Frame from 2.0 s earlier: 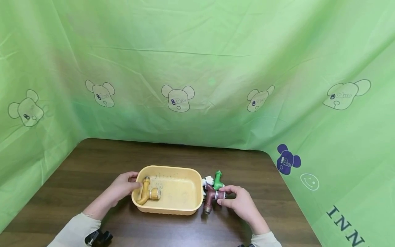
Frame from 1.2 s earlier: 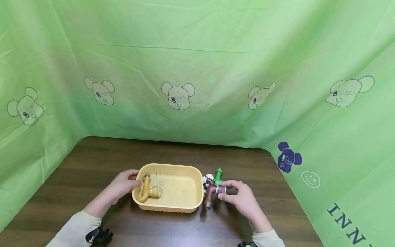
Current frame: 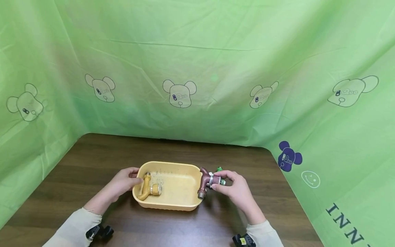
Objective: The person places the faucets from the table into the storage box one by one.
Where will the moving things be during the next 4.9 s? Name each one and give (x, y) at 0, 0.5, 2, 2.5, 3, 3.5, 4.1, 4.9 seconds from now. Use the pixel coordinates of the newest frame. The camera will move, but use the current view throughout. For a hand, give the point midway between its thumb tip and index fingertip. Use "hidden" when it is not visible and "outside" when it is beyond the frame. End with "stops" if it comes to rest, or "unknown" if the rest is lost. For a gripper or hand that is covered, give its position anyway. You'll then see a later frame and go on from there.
maroon faucet: (206, 178) (202, 177) (190, 172) (185, 172) (181, 172) (179, 175) (173, 177) (170, 178)
right hand: (224, 180) (219, 179) (207, 173) (202, 173) (198, 173) (196, 174) (191, 176) (187, 176)

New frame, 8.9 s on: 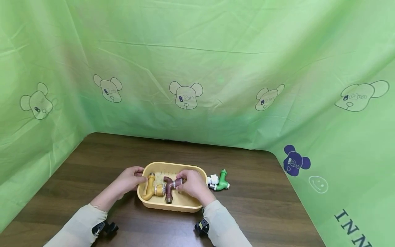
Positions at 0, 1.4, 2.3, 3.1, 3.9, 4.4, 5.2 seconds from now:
right hand: (187, 183) (187, 178) (192, 176) (200, 177) (205, 178) (210, 176) (222, 172)

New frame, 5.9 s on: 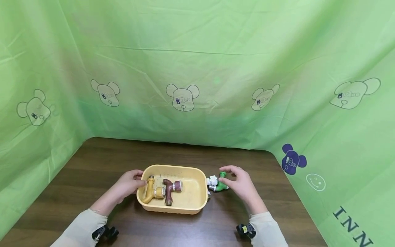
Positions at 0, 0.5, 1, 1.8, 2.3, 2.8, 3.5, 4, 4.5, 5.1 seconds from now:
right hand: (230, 174) (235, 177) (237, 179) (238, 181) (236, 183) (235, 183) (235, 185) (235, 185) (235, 186) (237, 181)

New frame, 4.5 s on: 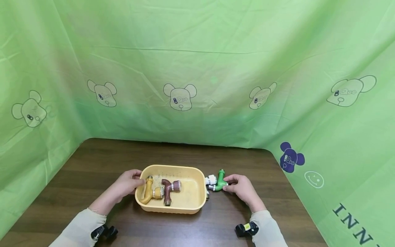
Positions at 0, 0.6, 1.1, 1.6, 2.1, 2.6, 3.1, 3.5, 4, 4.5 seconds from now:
green faucet: (220, 183) (222, 180) (221, 173) (218, 170) (216, 170) (212, 170) (207, 171) (203, 175) (200, 177) (198, 179)
right hand: (234, 185) (236, 181) (234, 175) (232, 172) (230, 173) (226, 172) (221, 174) (218, 176) (214, 179) (212, 180)

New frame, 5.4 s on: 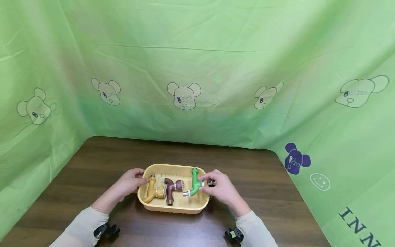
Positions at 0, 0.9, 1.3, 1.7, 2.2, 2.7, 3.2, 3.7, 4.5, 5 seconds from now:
green faucet: (196, 185) (192, 187) (191, 188) (189, 189) (189, 190) (188, 191) (188, 191) (189, 191) (191, 194) (191, 194)
right hand: (209, 184) (205, 187) (204, 187) (203, 188) (201, 190) (201, 190) (201, 191) (201, 192) (202, 190) (206, 188)

